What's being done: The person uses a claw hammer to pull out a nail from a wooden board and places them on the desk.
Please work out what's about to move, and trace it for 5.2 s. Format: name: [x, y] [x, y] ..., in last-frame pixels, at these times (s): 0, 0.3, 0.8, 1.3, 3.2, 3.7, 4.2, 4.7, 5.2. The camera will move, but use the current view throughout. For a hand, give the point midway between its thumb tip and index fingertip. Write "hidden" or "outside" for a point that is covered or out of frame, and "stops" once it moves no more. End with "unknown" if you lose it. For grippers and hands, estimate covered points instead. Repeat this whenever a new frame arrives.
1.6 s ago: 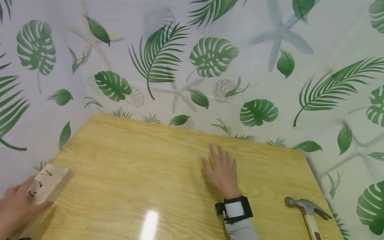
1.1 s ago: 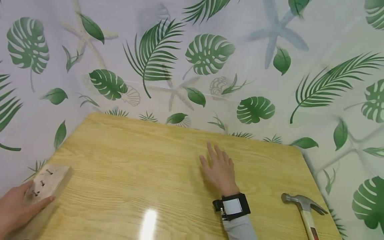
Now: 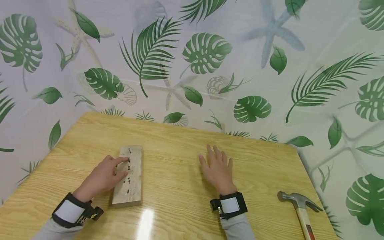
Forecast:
wooden board: [128, 175] [155, 170] [182, 167] [190, 168] stops
claw hammer with wooden handle: [307, 225] [307, 225] [307, 225] [307, 225] [307, 225] [277, 202] [259, 189] [217, 173] [202, 171]
small dark nail: [129, 168] [154, 164] [180, 160] [188, 160] stops
small dark nail: [129, 160] [153, 156] [179, 153] [187, 154] stops
small dark nail: [130, 151] [153, 147] [179, 144] [186, 145] stops
left hand: [140, 162] [163, 158] [186, 156] [194, 156] [184, 147] [184, 146] [183, 144] [207, 157] [203, 164]

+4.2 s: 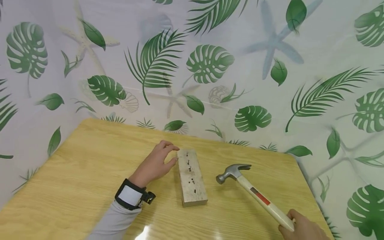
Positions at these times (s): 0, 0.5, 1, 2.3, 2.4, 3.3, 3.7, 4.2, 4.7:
claw hammer with wooden handle: [260, 198] [219, 181] [204, 179] [199, 158] [199, 159] [220, 171] [210, 163] [204, 146] [201, 143]
left hand: [185, 151] [209, 164] [205, 171] [203, 161] [205, 162] [189, 159] [188, 163] [188, 163] unknown
right hand: [280, 218] [238, 187] [216, 182] [215, 139] [221, 141] [236, 145] [220, 130] [206, 111] [202, 106]

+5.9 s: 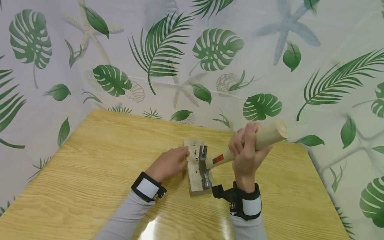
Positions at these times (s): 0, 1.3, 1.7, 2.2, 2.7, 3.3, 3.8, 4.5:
claw hammer with wooden handle: [228, 155] [239, 167] [237, 167] [234, 170] [232, 167] [231, 164] [229, 162] [223, 155]
small dark nail: [203, 153] [205, 159] [202, 160] [195, 147] [156, 143] [139, 150] [139, 151] [138, 153]
left hand: [195, 154] [207, 159] [205, 159] [199, 146] [164, 144] [146, 151] [164, 143] [195, 154]
right hand: [248, 132] [265, 143] [262, 144] [259, 144] [254, 141] [250, 136] [248, 136] [237, 127]

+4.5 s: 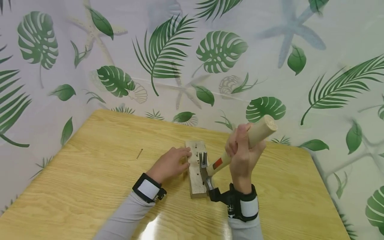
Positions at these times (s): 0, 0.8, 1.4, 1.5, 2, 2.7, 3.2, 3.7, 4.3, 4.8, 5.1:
claw hammer with wooden handle: [225, 159] [214, 132] [207, 127] [206, 127] [204, 125] [206, 139] [210, 146] [217, 153] [227, 166] [225, 167] [223, 164]
small dark nail: [197, 154] [197, 154] hidden hidden hidden [196, 151] [198, 148] [202, 146] [205, 159] [199, 161] [196, 156]
left hand: [196, 156] [196, 155] [196, 156] [196, 156] [195, 155] [196, 155] [196, 155] [197, 153] [207, 159] [204, 162] [203, 155]
right hand: [240, 130] [219, 97] [208, 93] [206, 93] [205, 90] [211, 107] [221, 117] [229, 133] [247, 140] [245, 140] [241, 137]

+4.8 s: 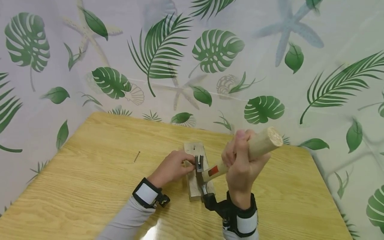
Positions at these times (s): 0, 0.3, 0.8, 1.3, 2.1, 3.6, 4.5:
claw hammer with wooden handle: [221, 168] [219, 165] [217, 162] [217, 164] [219, 163] [205, 128] [201, 119]
small dark nail: [197, 162] [194, 158] [165, 143] [143, 154] [143, 157] stops
left hand: [201, 163] [200, 156] [173, 145] [148, 154] [153, 148] [192, 156] [191, 156]
right hand: [241, 140] [237, 137] [233, 134] [232, 133] [234, 135] [207, 93] [202, 85]

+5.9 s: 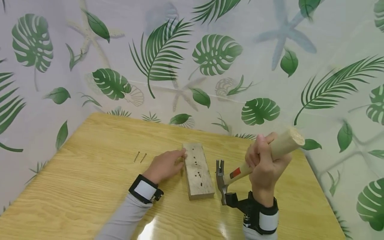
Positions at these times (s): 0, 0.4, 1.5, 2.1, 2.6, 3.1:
claw hammer with wooden handle: [245, 169] [249, 172] [249, 177] [255, 178] [263, 174] [263, 181]
small dark nail: [218, 169] [219, 167] [171, 147] [148, 156] [148, 155] [146, 159]
left hand: [192, 157] [207, 158] [180, 148] [153, 157] [157, 153] [157, 144]
right hand: [260, 141] [270, 147] [270, 151] [274, 146] [284, 143] [274, 136]

